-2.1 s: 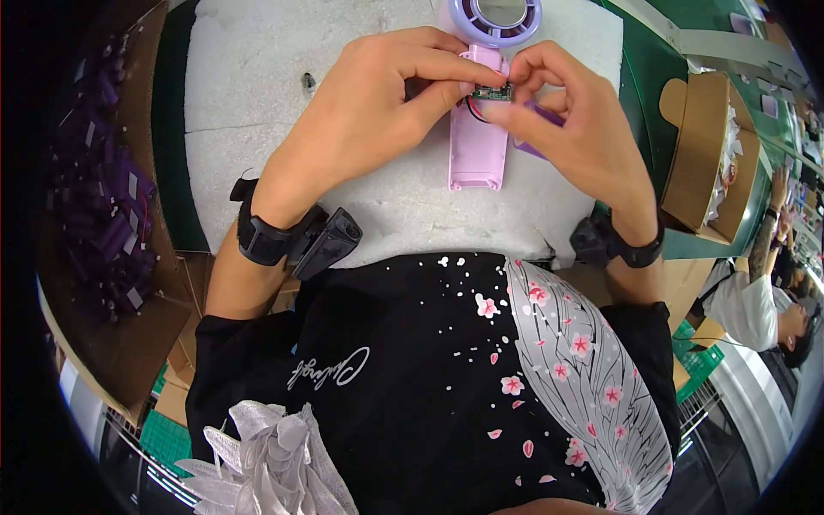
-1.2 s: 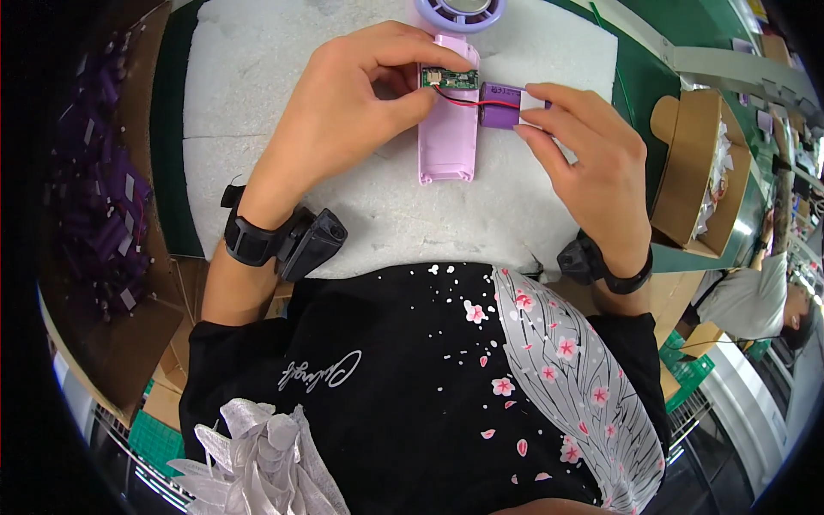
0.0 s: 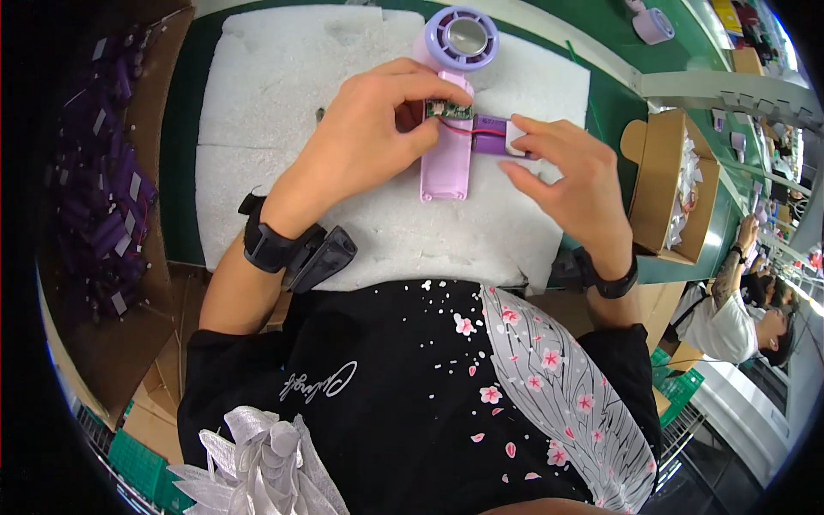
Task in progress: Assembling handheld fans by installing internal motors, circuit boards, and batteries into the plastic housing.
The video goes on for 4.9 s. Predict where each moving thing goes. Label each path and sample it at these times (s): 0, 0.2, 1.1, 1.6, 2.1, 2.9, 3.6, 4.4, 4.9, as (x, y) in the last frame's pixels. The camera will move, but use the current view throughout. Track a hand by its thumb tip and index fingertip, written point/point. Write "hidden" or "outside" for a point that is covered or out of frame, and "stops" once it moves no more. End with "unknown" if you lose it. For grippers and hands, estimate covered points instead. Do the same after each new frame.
pink and lavender handheld fan housing: (451, 106) (452, 103) (457, 98) (469, 98) (461, 96) (456, 99) (480, 108) outside outside
purple battery pack: (507, 136) (507, 135) (526, 148) (575, 164) (478, 164) (457, 154) (490, 164) outside outside
left hand: (420, 123)/(456, 101) (415, 129)/(451, 105) (418, 130)/(445, 102) (420, 130)/(441, 102) (427, 126)/(455, 101) (422, 123)/(461, 99) (438, 166)/(466, 107) (425, 105)/(431, 53) (131, 82)/(112, 73)
right hand: (518, 159)/(524, 150) (508, 160)/(514, 150) (485, 170)/(479, 122) (520, 241)/(459, 128) (472, 228)/(455, 147) (455, 203)/(467, 174) (448, 164)/(457, 124) (546, 59)/(575, 27) (475, 121)/(478, 115)

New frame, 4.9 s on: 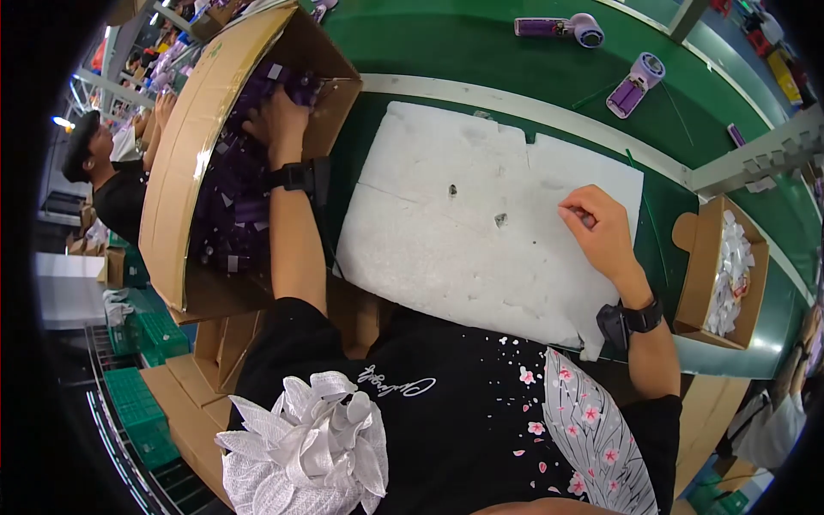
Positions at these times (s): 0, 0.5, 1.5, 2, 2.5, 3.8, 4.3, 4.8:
purple battery pack: hidden (270, 94) (557, 190) (567, 189) (569, 199) (571, 189) stops
white adhesive backing paper: hidden hidden (552, 194) (564, 193) (566, 207) hidden hidden hidden
left hand: (299, 99)/(283, 82) (271, 98)/(266, 76) (551, 159)/(574, 182) (547, 188)/(574, 173) (545, 211)/(571, 183) (574, 203)/(590, 174) (575, 205)/(590, 177) (568, 196)/(584, 171)
right hand: (565, 213)/(567, 208) (547, 198)/(550, 195) (583, 190)/(585, 181) (605, 184)/(599, 183) (606, 188)/(609, 179) (579, 205)/(567, 208) (580, 207)/(569, 213) (575, 206)/(562, 207)

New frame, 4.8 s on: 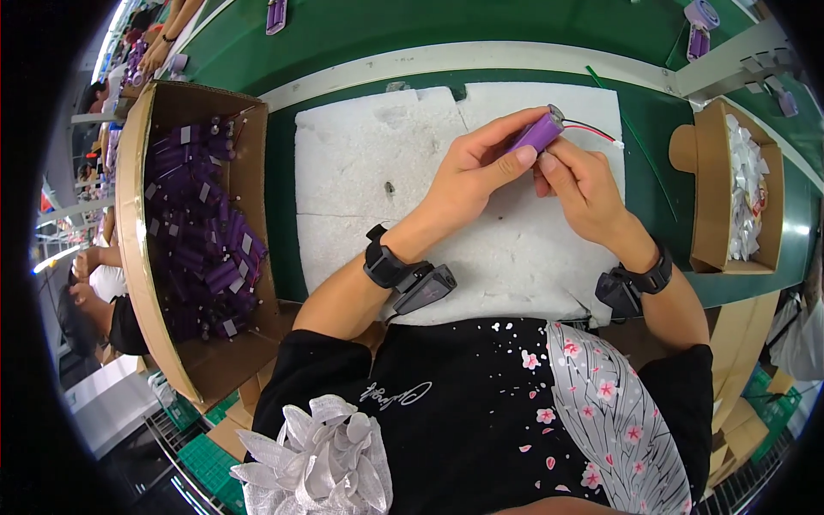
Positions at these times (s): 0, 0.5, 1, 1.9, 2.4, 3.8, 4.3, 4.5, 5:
purple battery pack: (533, 138) (517, 140) (518, 145) (501, 133) (501, 133) (494, 133) stops
left hand: (530, 152)/(542, 112) (525, 162)/(530, 112) (529, 175)/(533, 123) (495, 128)/(515, 97) (494, 131)/(514, 98) (482, 131)/(509, 104) (483, 127)/(508, 105) stops
right hand: (544, 158)/(530, 162) (535, 162)/(524, 157) (534, 167)/(531, 162) (530, 164)/(533, 167) (529, 164)/(527, 165) (529, 170)/(531, 170) stops

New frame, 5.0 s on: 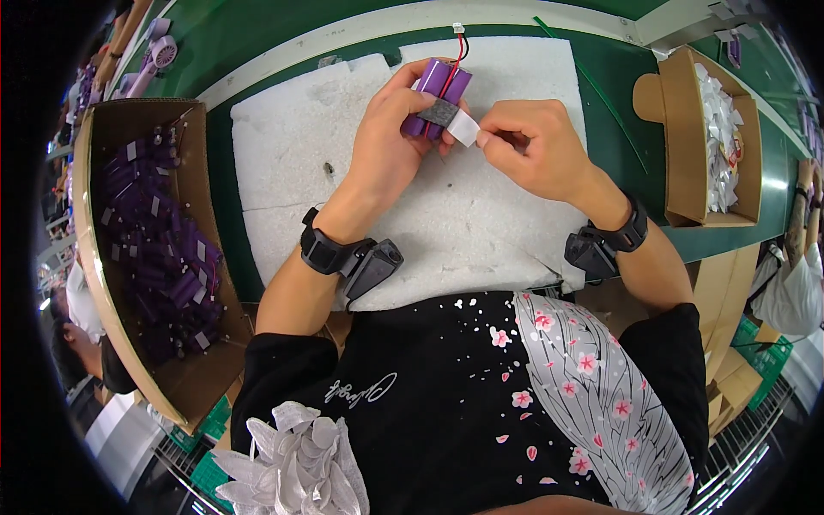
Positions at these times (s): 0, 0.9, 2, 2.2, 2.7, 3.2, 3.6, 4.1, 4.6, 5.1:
left hand: (424, 92)/(451, 68) (427, 93)/(450, 66) (423, 93)/(447, 61) (424, 91)/(447, 61) (424, 76)/(452, 63) (421, 70)/(454, 62) (420, 68)/(454, 63) (421, 68)/(453, 63) (419, 69)/(452, 61) (414, 68)/(445, 59)
right hand: (483, 137)/(487, 138) (479, 145)/(482, 144) (478, 150)/(482, 147) (477, 149)/(481, 146) (475, 151)/(481, 149) (474, 150)/(480, 148) (470, 154)/(480, 149) (468, 151)/(479, 144) (472, 144)/(471, 134) (475, 141)/(476, 131)

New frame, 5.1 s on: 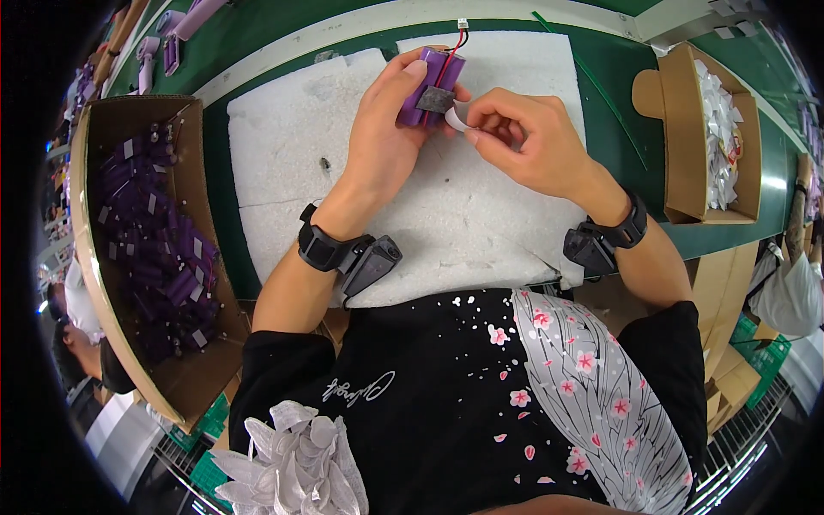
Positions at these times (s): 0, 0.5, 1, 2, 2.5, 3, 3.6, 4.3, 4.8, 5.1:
left hand: (413, 63)/(444, 54) (403, 61)/(435, 53) (397, 61)/(431, 45) (406, 69)/(440, 45) (405, 68)/(441, 44) (411, 70)/(441, 42) (412, 70)/(441, 42) (403, 69)/(436, 41) stops
right hand: (473, 136)/(475, 127) (478, 134)/(479, 125) (485, 123)/(485, 119) (493, 125)/(494, 126) (494, 123)/(497, 126) (493, 124)/(495, 124) (485, 127)/(481, 119) (475, 132)/(477, 115) (476, 127)/(477, 114) (479, 124)/(478, 115)

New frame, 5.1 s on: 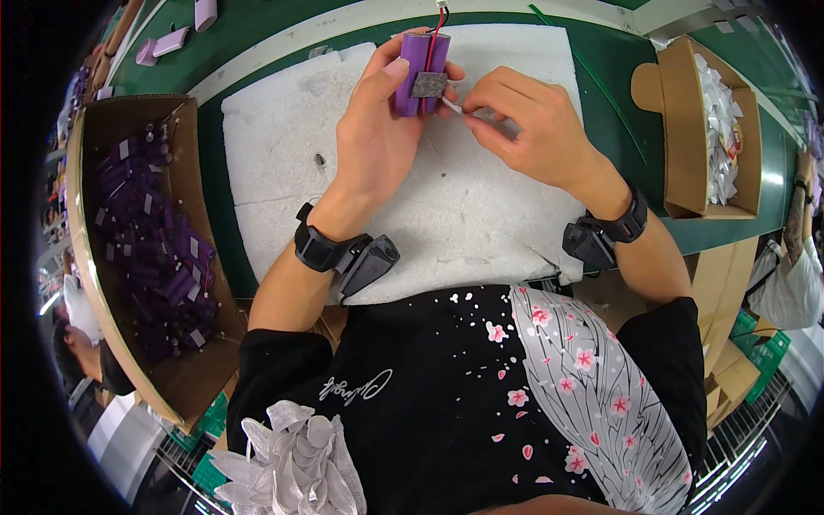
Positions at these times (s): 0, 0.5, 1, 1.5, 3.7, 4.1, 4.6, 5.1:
purple battery pack: (421, 75) (423, 75) (428, 78) (435, 81) (439, 82) (444, 85) stops
left hand: (393, 62)/(429, 35) (395, 63)/(432, 35) (405, 63)/(438, 37) (426, 68)/(446, 42) (428, 65)/(449, 43) (439, 70)/(453, 45) (448, 74)/(452, 45) (448, 72)/(453, 44)

